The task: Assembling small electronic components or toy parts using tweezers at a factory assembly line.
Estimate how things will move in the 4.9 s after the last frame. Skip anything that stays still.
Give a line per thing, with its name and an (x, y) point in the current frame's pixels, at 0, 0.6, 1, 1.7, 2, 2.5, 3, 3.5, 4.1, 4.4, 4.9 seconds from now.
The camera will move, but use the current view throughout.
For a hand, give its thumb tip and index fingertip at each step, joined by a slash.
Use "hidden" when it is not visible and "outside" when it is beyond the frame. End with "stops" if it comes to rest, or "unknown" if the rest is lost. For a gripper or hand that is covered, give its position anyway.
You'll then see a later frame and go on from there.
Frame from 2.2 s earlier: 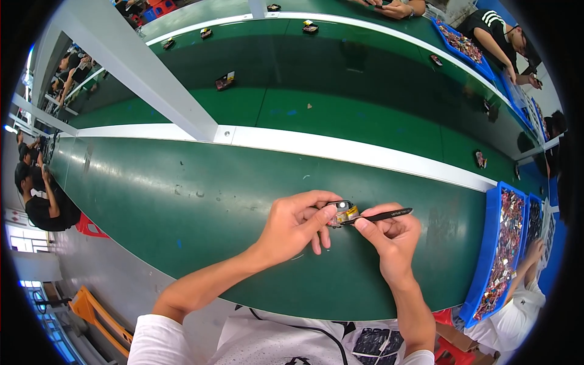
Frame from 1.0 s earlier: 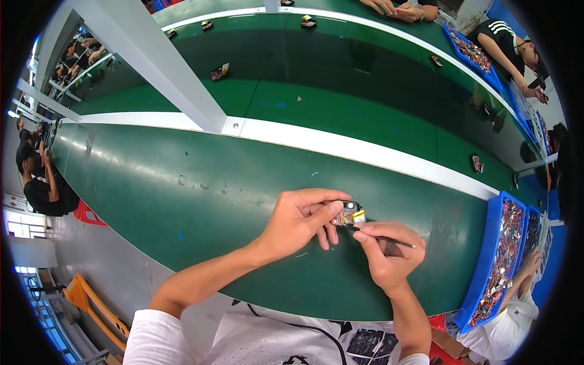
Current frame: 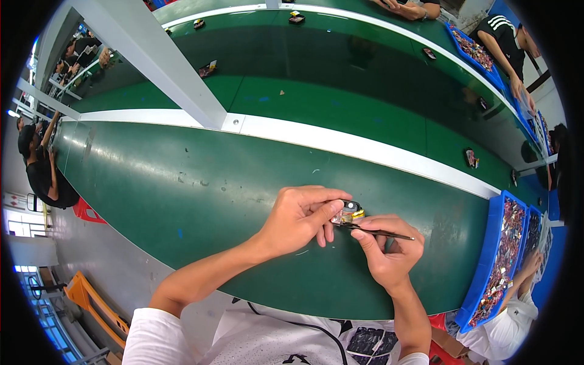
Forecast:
black tweezers: (381, 233) (382, 250) (373, 261) (358, 234) (339, 242) (344, 240) (354, 237) (381, 218) stops
small black electronic module with battery: (348, 214) (351, 210) (345, 212) (265, 75) (251, 79) stops
small black electronic module with battery: (471, 158) (471, 158) (471, 158) (471, 158) (471, 158) (453, 151) (431, 155) (334, 211) (338, 214) (338, 215) (341, 217)
left hand: (339, 204)/(349, 199) (344, 214)/(353, 195) (341, 214)/(348, 202) (288, 78)/(279, 73) (392, 109)/(392, 105) (441, 135)/(430, 129) (406, 133)/(401, 137) (324, 192)/(323, 194) (329, 200)/(330, 196) (330, 204)/(332, 199) (332, 206)/(335, 201)
right hand: (356, 230)/(365, 223) (356, 233)/(361, 234) (358, 241)/(351, 237) (346, 224)/(353, 223) (332, 235)/(339, 234) (336, 233)/(342, 231) (342, 232)/(349, 230) (362, 220)/(370, 215) stops

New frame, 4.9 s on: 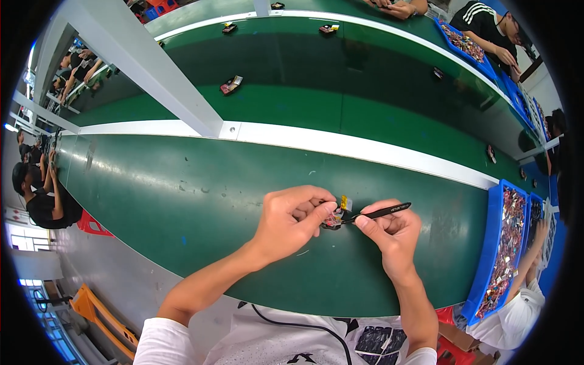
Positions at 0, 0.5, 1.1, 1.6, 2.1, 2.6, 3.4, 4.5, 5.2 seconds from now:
black tweezers: (380, 213) (387, 215) (381, 240) (382, 236) (380, 227) (378, 235) (369, 258) (361, 258) (361, 248)
left hand: (330, 206)/(332, 201) (332, 206)/(342, 199) (331, 206)/(343, 196) (330, 205)/(342, 195) (328, 205)/(339, 197) (328, 205)/(340, 198) (331, 214)/(339, 197) (332, 216)/(334, 205) (330, 207)/(333, 202)
right hand: (359, 219)/(364, 210) (365, 218)/(372, 211) (353, 233)/(364, 230) (356, 231)/(365, 227) (355, 226)/(364, 220) (351, 231)/(360, 225) (347, 238)/(349, 237) (347, 242)/(340, 237) (345, 234)/(345, 234)

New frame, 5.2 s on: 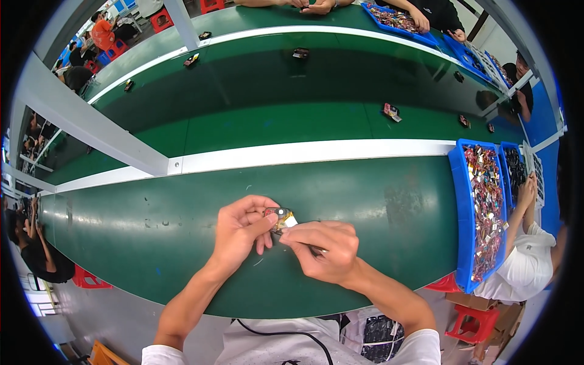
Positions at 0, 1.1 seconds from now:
black tweezers: (310, 247) (317, 215)
small black electronic module with battery: (281, 221) (231, 109)
left hand: (274, 215)/(276, 210) (226, 108)/(225, 108)
right hand: (292, 237)/(289, 237) (302, 210)/(309, 205)

